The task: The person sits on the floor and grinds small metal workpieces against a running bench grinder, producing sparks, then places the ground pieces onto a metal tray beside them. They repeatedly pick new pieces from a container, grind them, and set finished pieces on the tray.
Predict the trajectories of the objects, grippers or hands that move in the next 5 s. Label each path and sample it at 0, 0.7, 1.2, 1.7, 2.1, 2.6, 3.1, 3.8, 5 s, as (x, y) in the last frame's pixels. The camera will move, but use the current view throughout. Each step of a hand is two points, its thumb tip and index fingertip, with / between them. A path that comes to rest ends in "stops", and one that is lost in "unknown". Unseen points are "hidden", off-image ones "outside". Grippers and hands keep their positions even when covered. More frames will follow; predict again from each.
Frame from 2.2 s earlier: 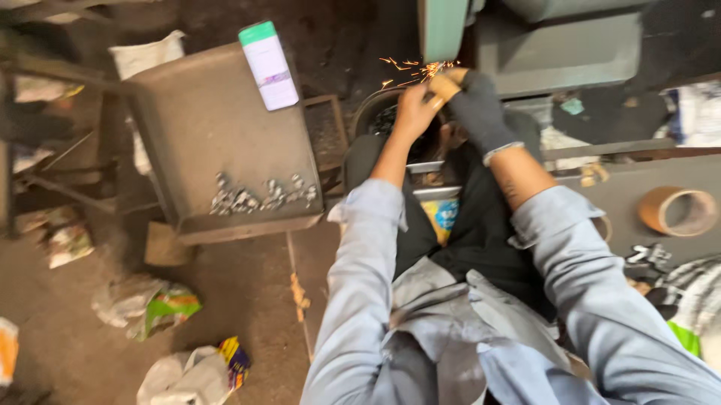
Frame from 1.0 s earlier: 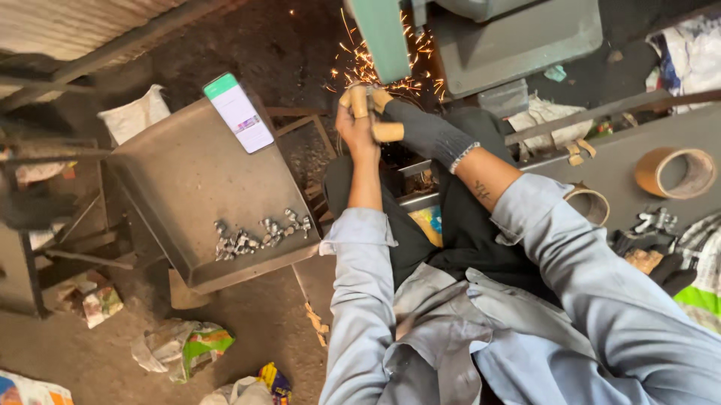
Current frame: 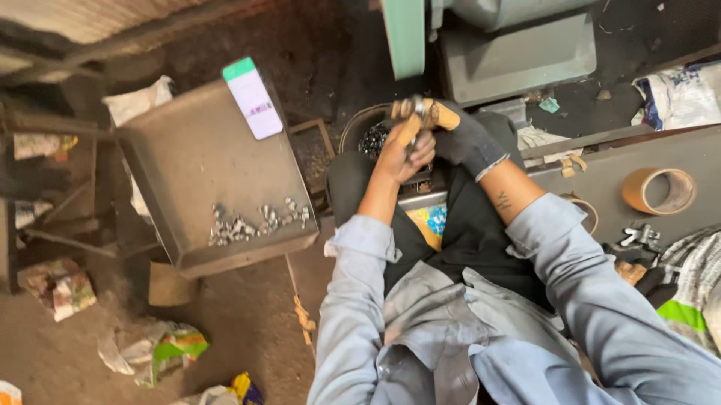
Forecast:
small metal workpiece: (418, 106) (408, 96) (412, 136) (391, 90) (395, 115) (400, 93) (413, 95) (383, 112) hidden
left hand: (413, 119)/(424, 132) (403, 102)/(410, 96) (419, 146)/(413, 147) (385, 95)/(383, 81) (398, 131)/(393, 122) (419, 107)/(417, 110) (410, 112)/(407, 98) (364, 105)/(358, 99) (393, 102)/(395, 112)
right hand: (418, 107)/(405, 109) (394, 108)/(400, 113) (415, 154)/(412, 125) (392, 108)/(382, 108) (392, 128)/(384, 131) (402, 93)/(404, 99) (410, 99)/(405, 102) (392, 131)/(393, 112) (383, 104)/(389, 113)

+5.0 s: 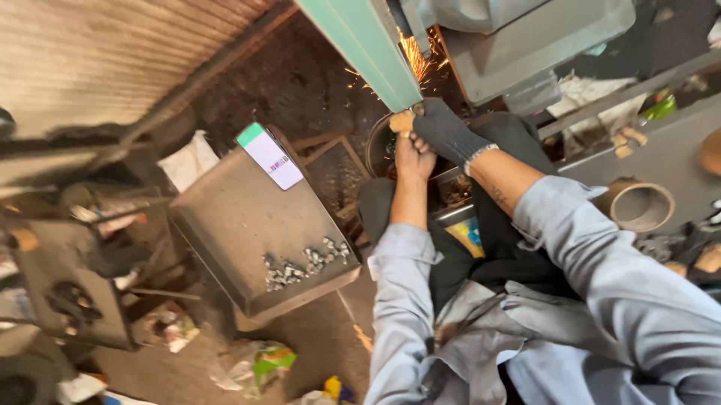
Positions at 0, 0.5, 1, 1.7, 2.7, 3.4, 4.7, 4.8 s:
small metal workpiece: (415, 109) (419, 141) (388, 116) (413, 105) (394, 114) hidden hidden hidden
handful of small metal workpieces: (284, 273) (284, 273) (284, 273) (284, 273) (284, 273) (284, 273) (275, 254) (289, 256)
left hand: (406, 114)/(410, 124) (424, 159)/(411, 143) (375, 114)/(373, 101) (433, 114)/(431, 118) (379, 103)/(377, 95) (277, 162)/(265, 163) (268, 221)/(266, 221) (268, 229)/(274, 226)
right hand: (394, 124)/(404, 129) (425, 153)/(423, 141) (386, 150)/(385, 140) (413, 114)/(420, 123) (390, 145)/(381, 134) (421, 187)/(417, 160) (437, 206)/(434, 183) (428, 199)/(423, 182)

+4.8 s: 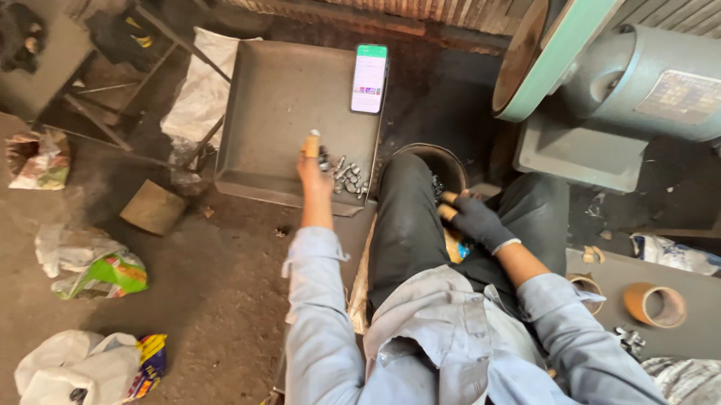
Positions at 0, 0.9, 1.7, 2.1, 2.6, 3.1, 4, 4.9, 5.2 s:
handful of small metal workpieces: (322, 160) (460, 256) (451, 225) (458, 216) (484, 168) (455, 178) hidden (474, 157) (461, 168)
small metal workpiece: hidden hidden (462, 194) (482, 188) (494, 141) (487, 160) (468, 138) (491, 145) (478, 136)
left hand: (313, 133)/(317, 136) (456, 233)/(473, 235) (450, 196)/(458, 200) (468, 195)/(469, 188) (489, 145)/(495, 152) (470, 174)/(469, 178) (458, 148)/(459, 149) (484, 154)/(482, 145) (468, 135)/(466, 129)
right hand: (441, 211)/(441, 199) (454, 215)/(450, 196) (461, 193)/(459, 190) (488, 192)/(487, 179) (484, 150)/(481, 144) (495, 176)/(511, 150) (474, 154)/(463, 139) (486, 144)/(488, 145) (484, 145)/(475, 142)

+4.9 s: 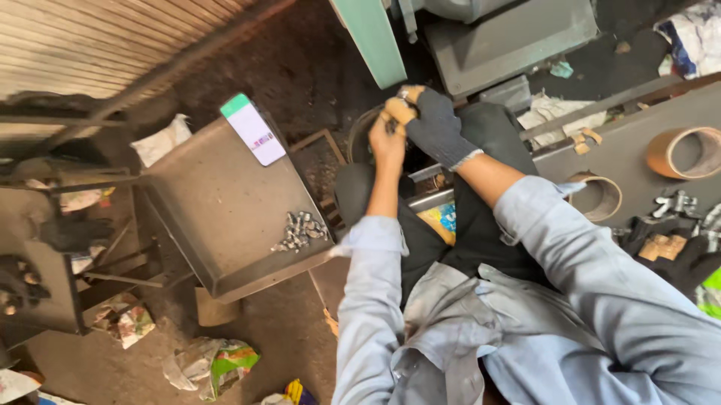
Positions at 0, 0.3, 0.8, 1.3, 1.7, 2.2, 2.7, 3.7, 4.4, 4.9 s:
handful of small metal workpieces: (391, 128) (389, 144) (387, 167) (418, 176) (401, 136) hidden hidden hidden hidden hidden
small metal workpiece: (403, 97) (384, 98) (383, 131) hidden hidden hidden hidden hidden hidden hidden
small metal workpiece: hidden hidden hidden (424, 135) (402, 97) (407, 118) (373, 103) (400, 94) (379, 98) hidden
left hand: (405, 108)/(398, 99) (377, 101)/(373, 93) (366, 123)/(379, 121) (430, 147)/(439, 146) (391, 106)/(397, 108) (408, 138)/(398, 123) (360, 101)/(360, 91) (409, 110)/(402, 103) (369, 85)/(365, 77) (368, 113)/(361, 100)
right hand: (394, 105)/(401, 100) (391, 110)/(384, 110) (390, 157)/(380, 133) (425, 133)/(405, 132) (382, 106)/(387, 110) (404, 130)/(405, 122) (367, 133)/(366, 122) (393, 103)/(401, 100) (378, 113)/(367, 100) (394, 131)/(388, 130)

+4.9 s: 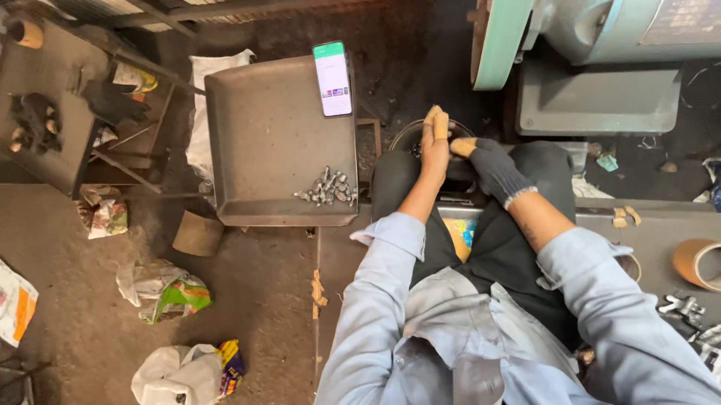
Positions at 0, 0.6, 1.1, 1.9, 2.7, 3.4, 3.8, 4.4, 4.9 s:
small metal workpiece: hidden (480, 110) (486, 135) (447, 107) (475, 114) (465, 106) (447, 112) hidden hidden
left hand: (445, 114)/(441, 101) (478, 110)/(488, 113) (475, 148)/(471, 148) (434, 107)/(440, 103) (478, 133)/(478, 124) (455, 102)/(452, 92) (439, 101)/(426, 85) (372, 120)/(362, 112) (477, 185)/(492, 181)
right hand: (458, 142)/(451, 139) (468, 120)/(470, 120) (480, 154)/(482, 127) (438, 144)/(448, 115) (477, 113)/(475, 119) (465, 116)/(457, 108) (454, 116)/(439, 116) (429, 171)/(435, 143) (492, 174)/(485, 169)

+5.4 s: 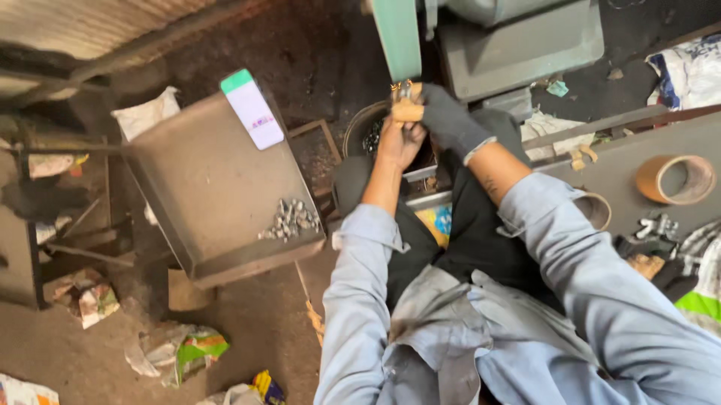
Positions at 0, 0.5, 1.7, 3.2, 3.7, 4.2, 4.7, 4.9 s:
small metal workpiece: (404, 90) (405, 125) (411, 90) hidden hidden hidden hidden hidden
handful of small metal workpieces: (286, 223) (286, 223) (286, 223) (286, 223) (286, 195) (280, 206) stops
left hand: (400, 100)/(412, 100) (403, 145)/(407, 144) (425, 114)/(427, 105) (315, 164)/(278, 155) (296, 174)/(280, 168) (295, 193)/(276, 185) (306, 198)/(288, 186) (298, 193)/(284, 185)
right hand: (398, 115)/(399, 113) (414, 151)/(414, 111) (413, 102)/(412, 104) (400, 161)/(408, 142) (414, 196)/(411, 179) (419, 193)/(418, 174) (415, 199)/(418, 179) (412, 198)/(412, 173)

